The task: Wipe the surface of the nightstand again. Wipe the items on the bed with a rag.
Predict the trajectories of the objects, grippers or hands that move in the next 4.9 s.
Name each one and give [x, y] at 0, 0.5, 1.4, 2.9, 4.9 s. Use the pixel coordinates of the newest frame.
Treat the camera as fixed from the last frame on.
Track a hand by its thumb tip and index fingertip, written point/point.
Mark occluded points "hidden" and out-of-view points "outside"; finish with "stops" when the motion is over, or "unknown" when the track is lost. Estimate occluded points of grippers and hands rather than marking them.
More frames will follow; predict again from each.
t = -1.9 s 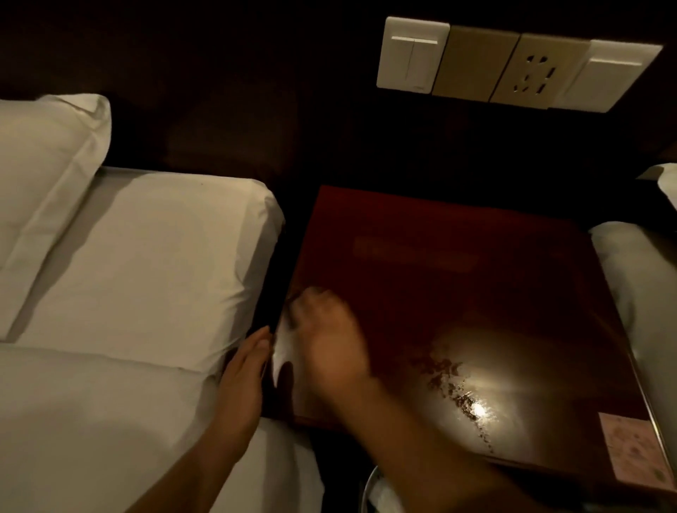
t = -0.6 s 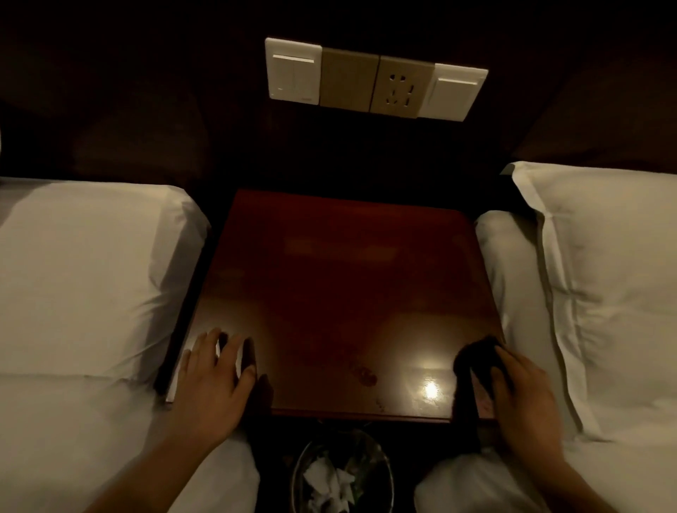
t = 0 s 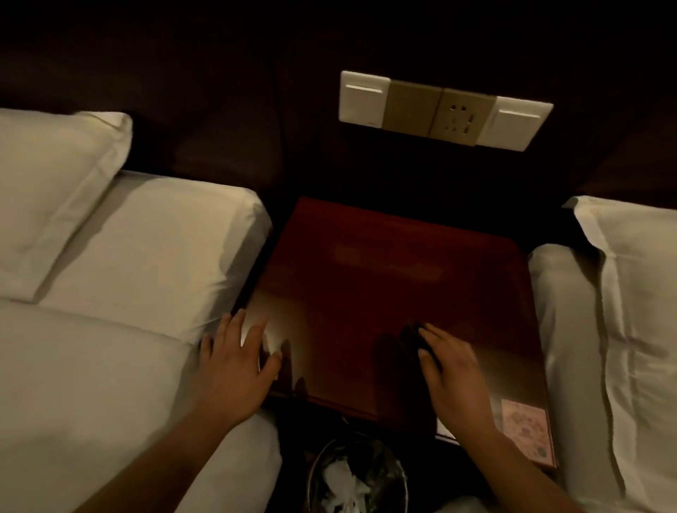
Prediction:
dark cleaning rag: [416, 344] [315, 355] outside hidden outside
left hand: [277, 351]/[263, 316] [155, 412]/[138, 368] outside outside outside
right hand: [424, 356]/[422, 332] [318, 361]/[313, 337] outside unknown

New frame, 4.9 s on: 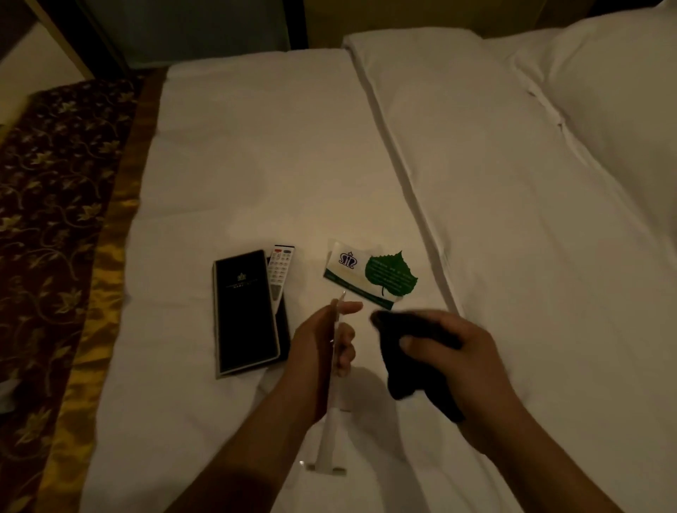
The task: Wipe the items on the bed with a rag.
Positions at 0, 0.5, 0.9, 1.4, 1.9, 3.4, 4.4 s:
dark cleaning rag: [410, 360] [354, 390] [354, 404] [426, 382] [366, 350] [267, 251] [229, 371]
acrylic advertising stand marked 39: [333, 386] [330, 378] [327, 372] [325, 366] [294, 354] stops
black leather holder with remote control: [248, 312] [248, 312] [248, 312] [248, 312] [249, 309] [244, 327] [257, 318]
right hand: [400, 346]/[395, 318] [332, 403]/[316, 360] [347, 410]/[328, 389] [414, 385]/[407, 375] [355, 355]/[347, 343] [251, 255]/[248, 235] [217, 395]/[202, 377]

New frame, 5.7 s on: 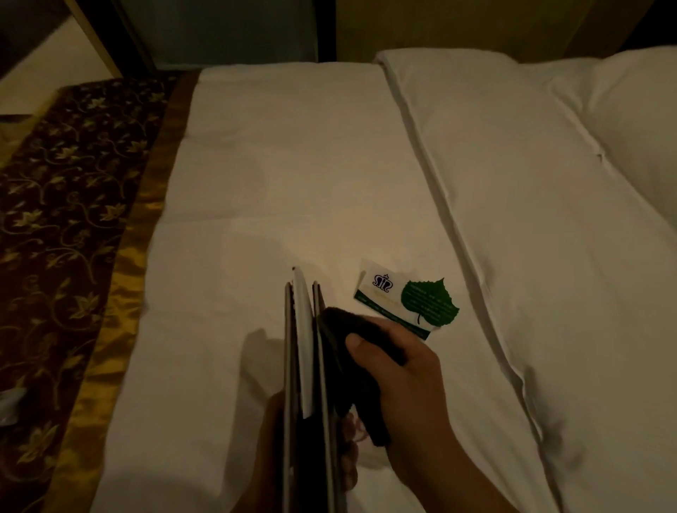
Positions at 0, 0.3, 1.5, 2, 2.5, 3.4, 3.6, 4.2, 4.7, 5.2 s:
dark cleaning rag: hidden hidden hidden hidden hidden [437, 364] [436, 360] [391, 349] [431, 333] [428, 345]
white sign with green leaf: [406, 299] [406, 299] [406, 299] [406, 299] [406, 299] [405, 298] [400, 304] [398, 321] [396, 340] [396, 350]

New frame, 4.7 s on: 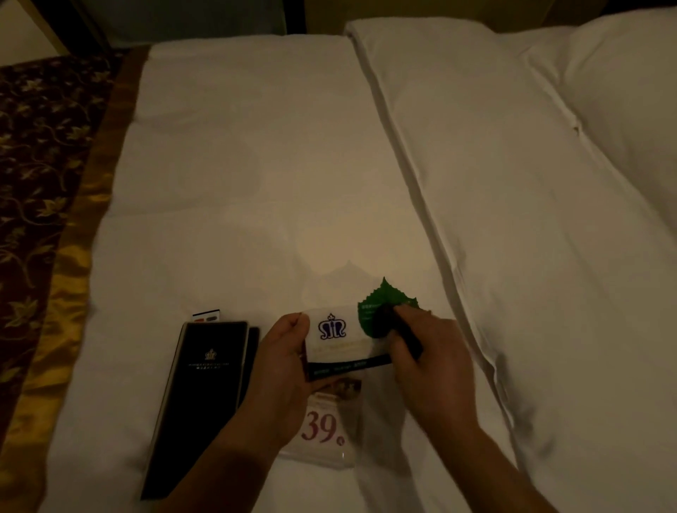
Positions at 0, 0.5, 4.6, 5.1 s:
dark cleaning rag: [395, 325] [390, 338] [361, 491] [360, 458]
white sign with green leaf: [358, 334] [356, 345] [271, 381] [324, 378]
left hand: [306, 316]/[324, 323] [302, 325]/[322, 332] [359, 351]/[364, 352] [285, 359]/[284, 381]
right hand: [396, 337]/[391, 310] [380, 366]/[379, 334] [343, 444]/[329, 436] [347, 421]/[338, 391]

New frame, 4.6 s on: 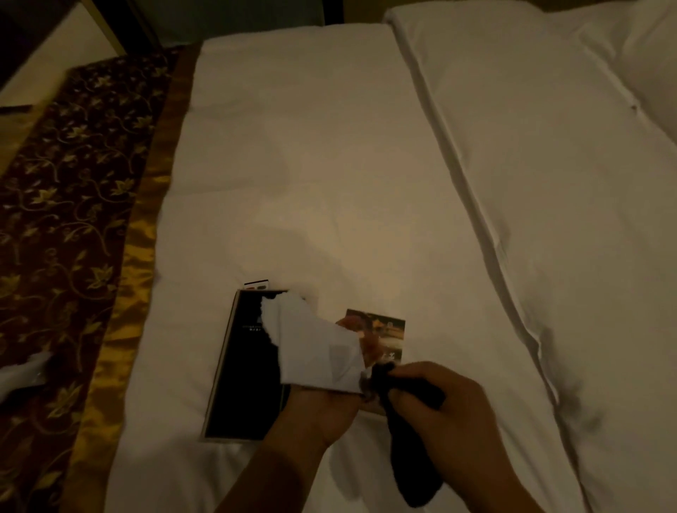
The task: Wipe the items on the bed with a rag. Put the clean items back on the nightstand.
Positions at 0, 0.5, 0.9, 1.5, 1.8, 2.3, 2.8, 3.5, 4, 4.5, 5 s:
dark cleaning rag: [410, 434] [419, 396] [414, 410] [623, 435] outside hidden hidden hidden hidden hidden hidden
white sign with green leaf: [315, 347] [369, 342] [353, 340] [388, 326] [473, 365] outside outside hidden hidden outside outside
left hand: [403, 318]/[406, 324] [334, 320]/[333, 341] [315, 328]/[323, 340] [350, 336]/[348, 331] [432, 376]/[433, 363] outside outside unknown
right hand: [392, 395]/[381, 382] [399, 367]/[392, 338] [395, 383]/[384, 364] [526, 359]/[523, 348] [661, 412]/[662, 397] outside unknown

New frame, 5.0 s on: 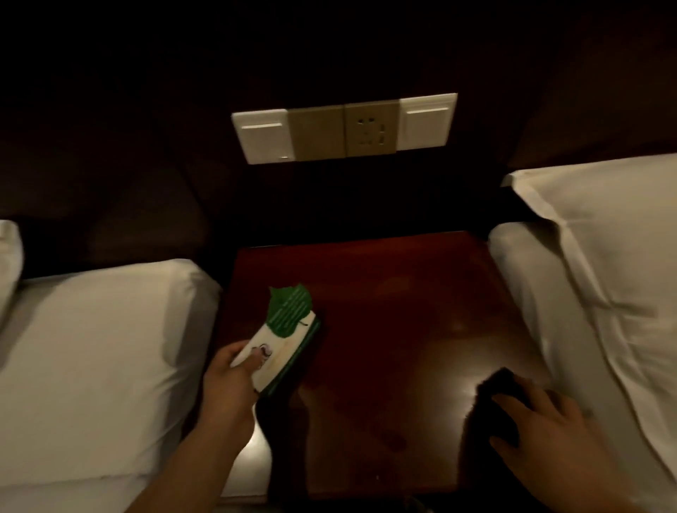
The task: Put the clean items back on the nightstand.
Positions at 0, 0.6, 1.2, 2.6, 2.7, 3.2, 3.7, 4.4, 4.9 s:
white sign with green leaf: [278, 338] [269, 312] stops
left hand: [263, 350]/[259, 345] [248, 331]/[238, 324] [235, 378]/[217, 342] unknown
right hand: [480, 440]/[479, 388] [376, 399]/[372, 367] [333, 387]/[325, 349] unknown

